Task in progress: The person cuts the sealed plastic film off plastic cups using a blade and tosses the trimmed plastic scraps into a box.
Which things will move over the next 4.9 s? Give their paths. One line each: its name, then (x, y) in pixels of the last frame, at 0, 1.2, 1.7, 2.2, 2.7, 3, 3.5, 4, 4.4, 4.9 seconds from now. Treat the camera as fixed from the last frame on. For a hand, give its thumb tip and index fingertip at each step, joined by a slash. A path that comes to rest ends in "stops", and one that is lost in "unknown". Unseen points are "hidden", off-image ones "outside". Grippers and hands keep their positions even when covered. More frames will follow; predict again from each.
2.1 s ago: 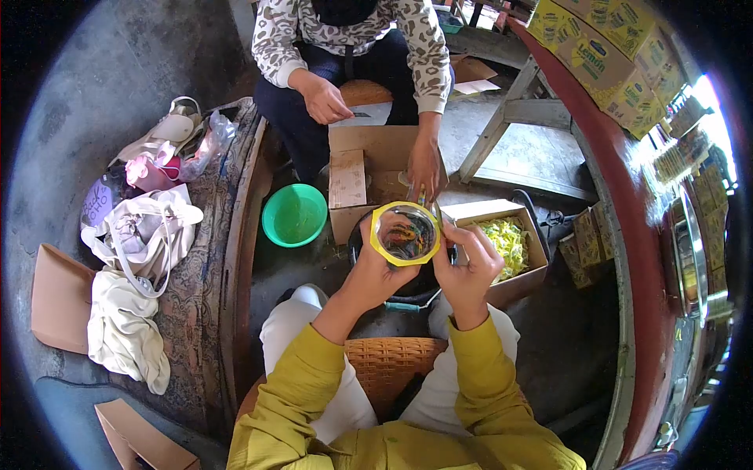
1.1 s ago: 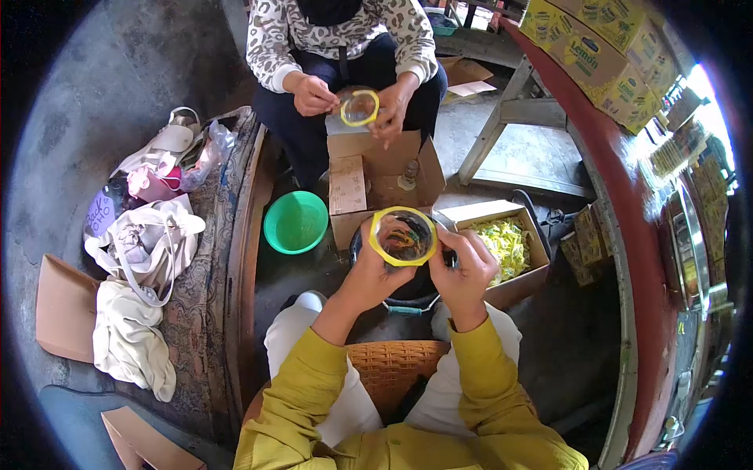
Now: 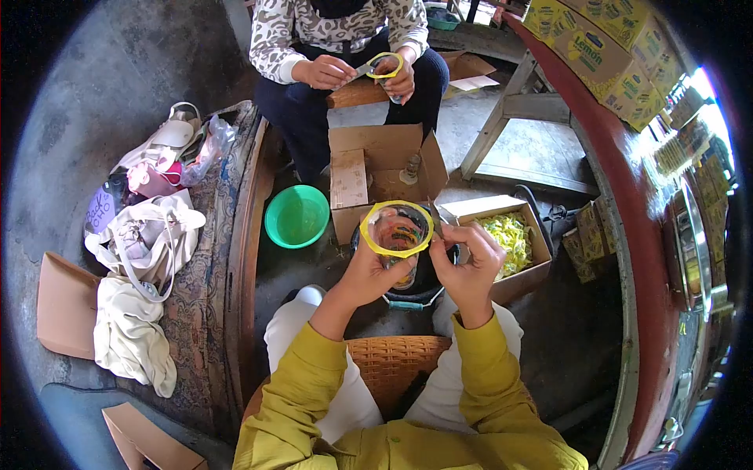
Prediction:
thin metal blade: (435, 217) (420, 219) (425, 216) (418, 220) stops
right hand: (438, 237)/(443, 228) (424, 237)/(428, 227) (424, 232)/(430, 222) (420, 237)/(423, 228) stops

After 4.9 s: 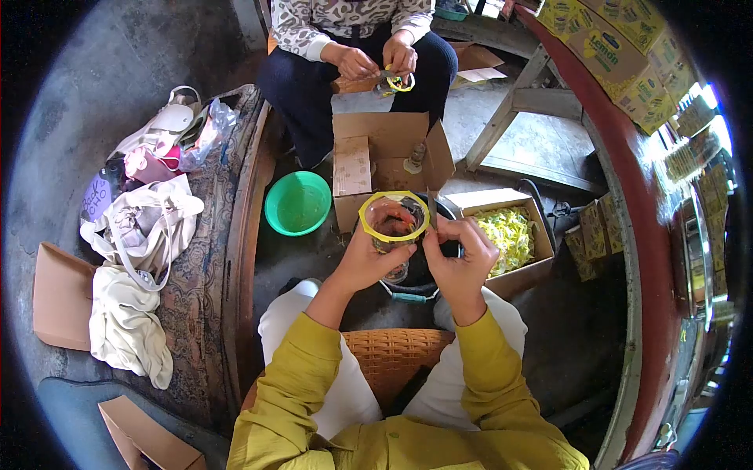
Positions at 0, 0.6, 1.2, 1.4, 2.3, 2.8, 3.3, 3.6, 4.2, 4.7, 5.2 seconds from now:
clear plastic cup with yellow rim: (394, 224) (400, 243) (397, 223) (388, 218) (395, 228) (386, 218) (390, 222) (385, 217) (389, 218) (391, 218) (396, 219)
left hand: (412, 250)/(398, 206) (411, 276)/(415, 228) (404, 255)/(397, 199) (404, 246)/(389, 194) (413, 255)/(402, 209) (407, 241)/(389, 199) (409, 246)/(395, 204) (406, 240)/(388, 200) (409, 242)/(393, 200) (402, 236)/(391, 198) (407, 239)/(395, 201)

